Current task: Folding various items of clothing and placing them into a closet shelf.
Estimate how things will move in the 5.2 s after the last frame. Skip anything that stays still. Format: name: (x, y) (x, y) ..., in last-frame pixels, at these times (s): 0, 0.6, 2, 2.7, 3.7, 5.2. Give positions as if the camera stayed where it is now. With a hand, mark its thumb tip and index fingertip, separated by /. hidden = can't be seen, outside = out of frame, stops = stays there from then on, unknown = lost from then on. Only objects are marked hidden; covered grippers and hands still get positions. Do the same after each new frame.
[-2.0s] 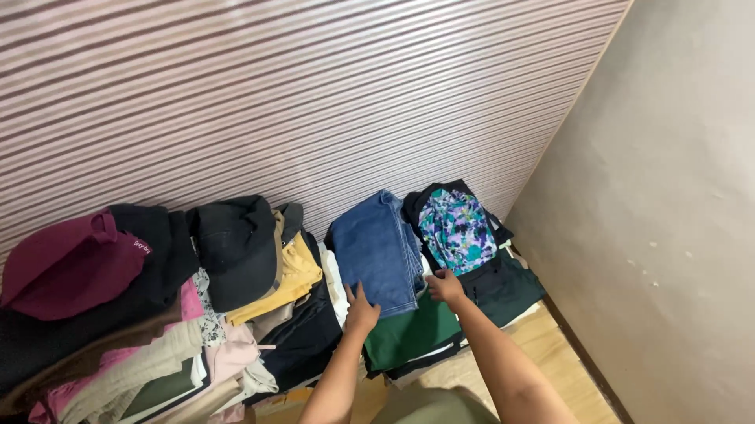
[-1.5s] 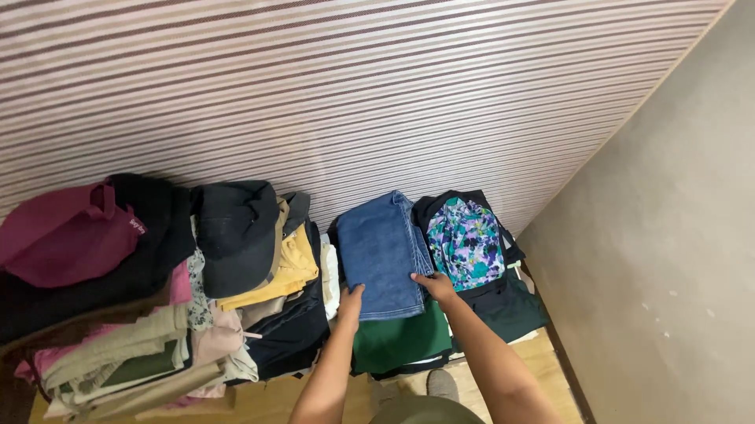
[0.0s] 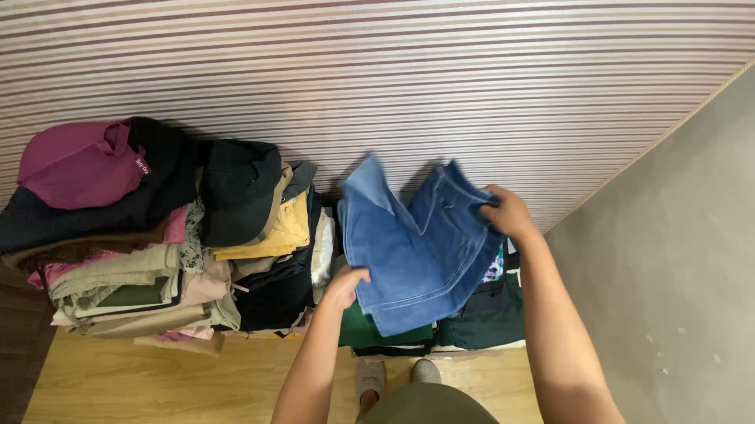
blue denim skirt: (413, 253) (397, 263) (400, 274) (395, 240) (415, 278) (417, 284)
left hand: (368, 279)/(372, 270) (436, 266)/(419, 230) (355, 214)/(380, 223) (393, 195)/(404, 174) (370, 269)/(380, 253) (412, 247)/(402, 246)
right hand: (479, 213)/(477, 198) (444, 246)/(439, 234) (433, 275)/(405, 257) (428, 207)/(428, 212) (411, 255)/(411, 249) (417, 248)/(423, 244)

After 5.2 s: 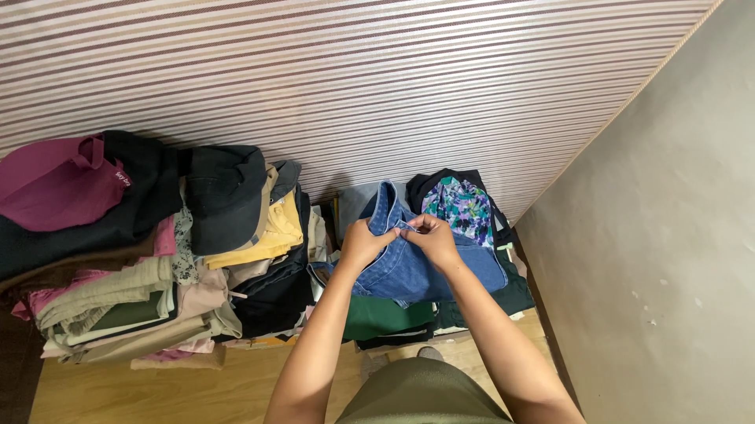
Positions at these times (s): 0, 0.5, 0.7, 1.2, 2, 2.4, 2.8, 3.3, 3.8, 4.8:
left hand: (398, 231)/(387, 232) (394, 231)/(393, 229) (393, 231)/(392, 232) (394, 227)/(390, 228) (400, 240)/(397, 236) (406, 233)/(399, 225) (403, 228)/(399, 219) (412, 238)/(405, 221) (407, 226)/(405, 222) (411, 230)/(399, 215)
right hand: (403, 232)/(408, 228) (404, 235)/(410, 219) (402, 235)/(408, 221) (404, 233)/(419, 219) (409, 235)/(426, 223) (411, 233)/(425, 221) (412, 237)/(421, 218) (418, 234)/(424, 216) (419, 229)/(428, 218) (417, 237)/(429, 220)

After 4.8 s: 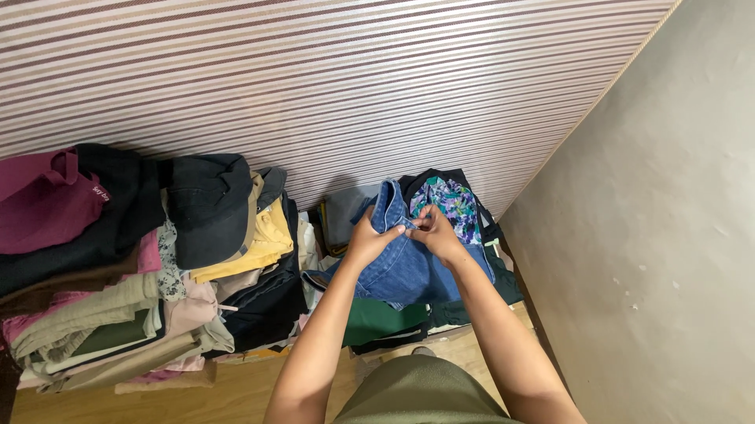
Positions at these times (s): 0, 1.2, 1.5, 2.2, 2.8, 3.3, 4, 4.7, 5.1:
blue denim skirt: (401, 265) (420, 253) (427, 226) (393, 191) (387, 233) (394, 226) (461, 180) (412, 234) (410, 236)
left hand: (402, 227)/(390, 213) (410, 247)/(403, 197) (360, 225)/(354, 205) (304, 158)/(320, 152) (319, 216)/(312, 205) (356, 226)/(358, 227) (448, 182)/(454, 164) (369, 274)/(373, 256) (362, 255)/(353, 248)
right hand: (408, 234)/(419, 217) (422, 199)/(433, 189) (461, 141)/(482, 144) (459, 208)/(452, 180) (396, 291)/(382, 283) (407, 254)/(403, 248) (480, 226)/(478, 213) (376, 294)/(369, 276) (406, 290)/(405, 270)

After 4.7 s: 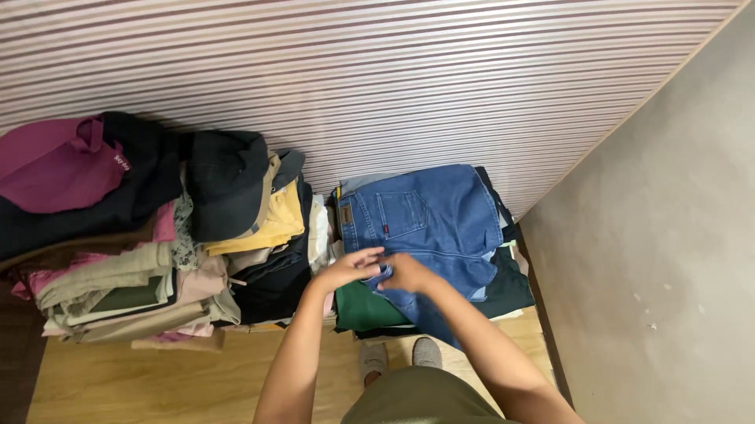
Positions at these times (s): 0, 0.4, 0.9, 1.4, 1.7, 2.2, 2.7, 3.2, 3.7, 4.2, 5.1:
blue denim skirt: (425, 233) (423, 235) (417, 232) (418, 228) (421, 227) (420, 229) (418, 227) (419, 223) (418, 221) (416, 220) (422, 214)
left hand: (377, 270)/(383, 251) (372, 250)/(364, 241) (354, 256)/(344, 256) (362, 252)/(353, 247) (361, 250)/(353, 246) (356, 246)/(345, 246) (353, 243)/(344, 245) (352, 243)/(343, 246) (354, 243)/(342, 248) (350, 241)/(337, 249) (368, 216)/(356, 198)
right hand: (383, 290)/(377, 271) (413, 289)/(414, 268) (435, 206)/(435, 200) (432, 231)/(413, 202) (428, 250)/(418, 238) (467, 214)/(466, 207) (430, 280)/(430, 283) (506, 250)/(508, 251) (466, 234)/(463, 211) (418, 218)/(417, 207) (377, 242)/(370, 219)

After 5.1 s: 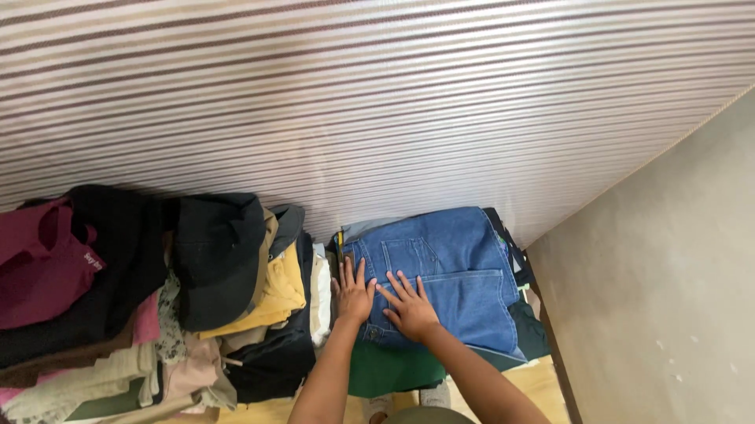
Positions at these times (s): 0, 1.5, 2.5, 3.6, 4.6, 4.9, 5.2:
blue denim skirt: (434, 280) (427, 311) (431, 314) (437, 323) (394, 295) (391, 304) (392, 296)
left hand: (374, 280)/(361, 259) (376, 323)/(400, 310) (385, 325)/(367, 291) (373, 325)/(366, 316) (339, 328)/(345, 317) (340, 332)/(340, 321) (344, 328)/(342, 316)
right hand: (385, 314)/(377, 287) (504, 283)/(503, 269) (506, 272)/(510, 272) (419, 369)/(419, 326) (454, 322)/(433, 298) (409, 325)/(402, 300) (370, 329)/(362, 307)

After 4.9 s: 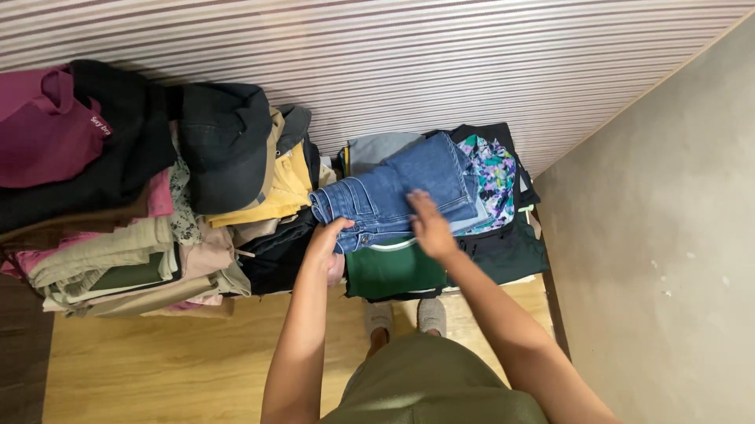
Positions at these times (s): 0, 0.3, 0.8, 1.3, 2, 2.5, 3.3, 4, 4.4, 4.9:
blue denim skirt: (399, 198) (400, 191) (420, 180) (425, 170) (434, 174) (431, 179) (430, 188) (398, 213) (400, 212) (402, 205)
left hand: (350, 222)/(350, 214) (354, 218)/(352, 210) (414, 171)/(405, 155) (384, 155)/(377, 137) (410, 151)/(395, 154) (404, 158)/(384, 161) (465, 230)/(465, 187) (415, 235)/(425, 224) (414, 218)/(416, 194) (417, 191)/(416, 165)
right hand: (416, 217)/(410, 194) (379, 221)/(370, 203) (434, 197)/(416, 194) (419, 188)/(423, 177) (422, 200)/(430, 190) (416, 205)/(434, 193) (458, 201)/(439, 205) (431, 211)/(436, 206) (439, 205)/(439, 207) (439, 191)/(450, 199)

